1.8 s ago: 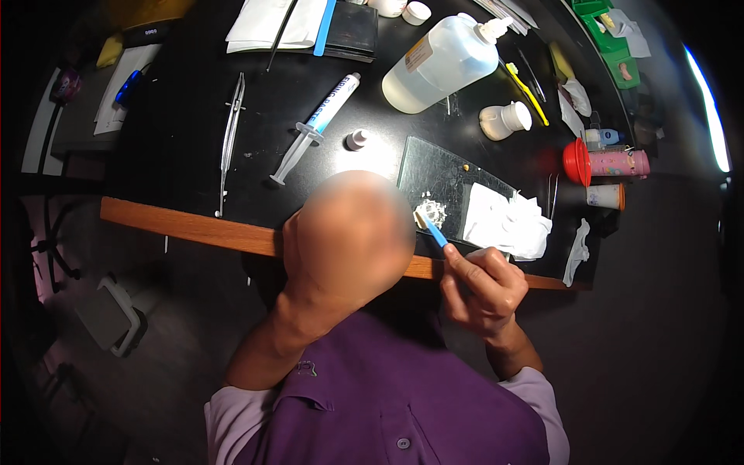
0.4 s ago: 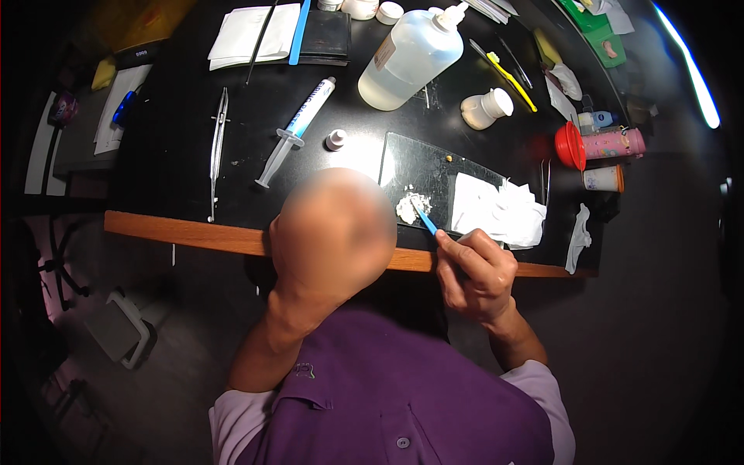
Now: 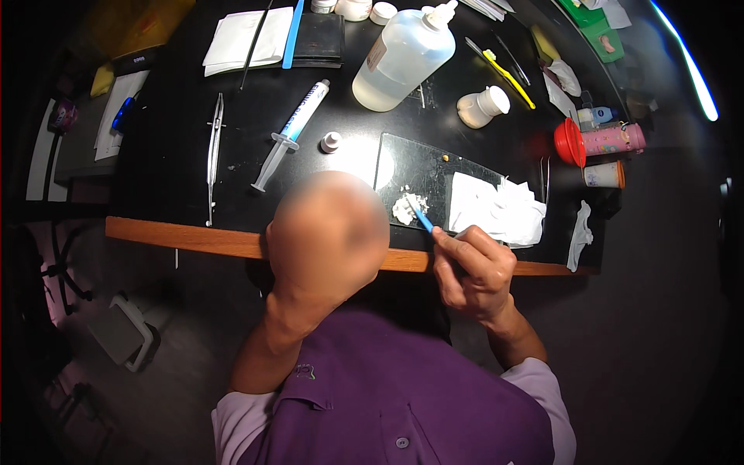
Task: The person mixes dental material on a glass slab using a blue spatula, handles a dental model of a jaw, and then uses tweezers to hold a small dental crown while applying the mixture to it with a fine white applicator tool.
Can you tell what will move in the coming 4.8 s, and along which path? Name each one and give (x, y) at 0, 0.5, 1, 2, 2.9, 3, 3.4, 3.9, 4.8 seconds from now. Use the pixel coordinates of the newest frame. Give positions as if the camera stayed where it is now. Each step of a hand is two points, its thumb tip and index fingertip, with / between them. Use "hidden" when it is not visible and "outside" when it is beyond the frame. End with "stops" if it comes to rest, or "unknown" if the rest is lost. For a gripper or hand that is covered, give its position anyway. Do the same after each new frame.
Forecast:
blue plastic spatula: (428, 224) (426, 228) (424, 236) (415, 241) (416, 242) (416, 247) (421, 244) stops
left hand: (371, 215)/(370, 208) (368, 217)/(369, 208) (363, 223)/(369, 209) (359, 229)/(366, 214) (363, 225)/(364, 219) stops
right hand: (442, 250)/(435, 230) (441, 254)/(435, 231) (441, 263)/(433, 238) (433, 269)/(428, 238) (433, 271)/(426, 242) (435, 273)/(425, 244) (435, 271)/(427, 243) stops

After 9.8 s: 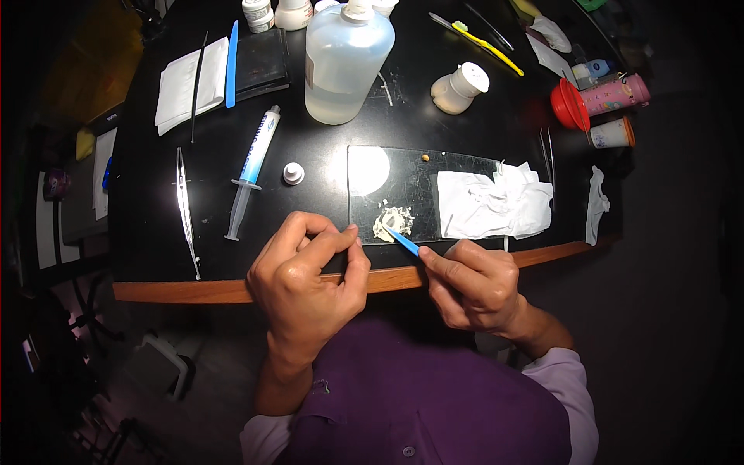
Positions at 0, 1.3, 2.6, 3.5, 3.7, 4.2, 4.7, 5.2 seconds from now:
blue plastic spatula: (413, 248) (477, 253) (580, 229) (544, 261) (543, 265) (543, 266) (539, 257) (542, 249)
large crumpled white tissue: (495, 202) (495, 202) (514, 192) (527, 129) stops
left hand: (347, 242)/(347, 232) (336, 233)/(338, 222) (510, 211)/(518, 205) (505, 252)/(516, 230) (498, 238)/(507, 232) (499, 233)/(511, 225) (503, 230)/(516, 220) (501, 221)/(516, 219)
right hand: (440, 268)/(425, 247) (479, 270)/(483, 247) (570, 236)/(567, 233) (540, 271)/(541, 264) (538, 273)/(539, 266) (537, 272)/(538, 268) (532, 262)/(534, 258) (534, 251)/(538, 248)

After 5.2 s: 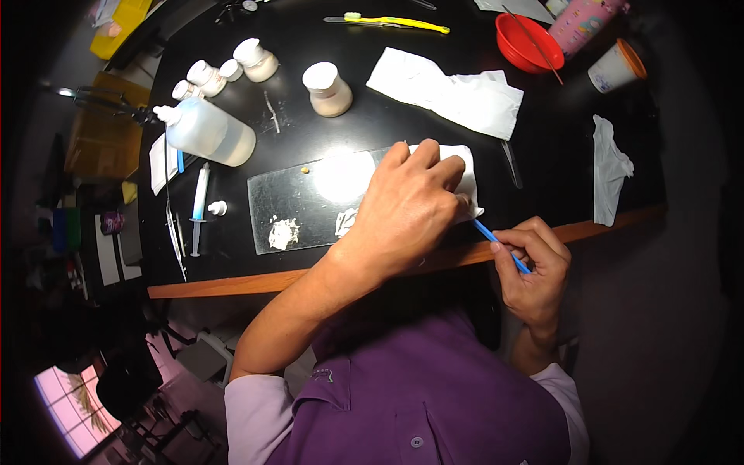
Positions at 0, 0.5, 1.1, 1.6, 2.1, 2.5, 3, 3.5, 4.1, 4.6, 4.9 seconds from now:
blue plastic spatula: (494, 241) (553, 229) (482, 215) stops
metal locking tweezers: (174, 241) (174, 241) (174, 241) (174, 241) (174, 241) (174, 241) (174, 241) (208, 274) (263, 319) (300, 299) (300, 300)
small yellowish dental crown: (306, 170) (306, 170) (306, 170) (306, 170) (306, 170) (252, 227) (207, 285) (181, 325) (227, 334) (257, 313) (264, 314)
left hand: (441, 212)/(464, 206) (455, 214)/(449, 207) outside (238, 451)/(227, 451) (269, 240)/(256, 249) (313, 170)/(311, 165) (201, 263)/(194, 257) (187, 325)/(177, 316) (234, 340)/(222, 328) (269, 320)/(253, 309) (276, 321)/(260, 309)
right hand: (498, 243)/(499, 239) (556, 242)/(556, 234) (515, 174)/(518, 170) (486, 165)/(485, 158) (531, 176)/(528, 171) (528, 193)/(527, 188) (307, 282)/(305, 276) (185, 241)/(185, 234) (266, 327)/(241, 310) (292, 310)/(301, 306) (292, 311)/(303, 306)

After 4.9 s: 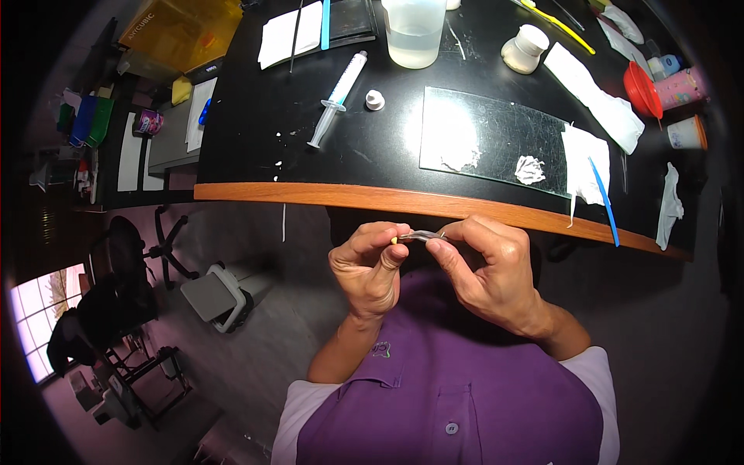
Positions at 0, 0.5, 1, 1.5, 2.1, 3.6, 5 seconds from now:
metal locking tweezers: (432, 236) (435, 237) (437, 239) (439, 245) (463, 224) (517, 234) hidden
small yellowish dental crown: (394, 241) (399, 241) (402, 240) (411, 239) (441, 208) hidden hidden
left hand: (402, 254)/(387, 235) (406, 251)/(393, 235) (410, 251)/(397, 234) (421, 251)/(409, 231) (460, 221)/(467, 211) (477, 214)/(481, 203) (400, 172)/(395, 166)
right hand: (432, 244)/(444, 242) (436, 246)/(442, 241) (442, 246)/(441, 241) (444, 249)/(439, 247) (466, 238)/(458, 233) (503, 239)/(513, 234) unknown

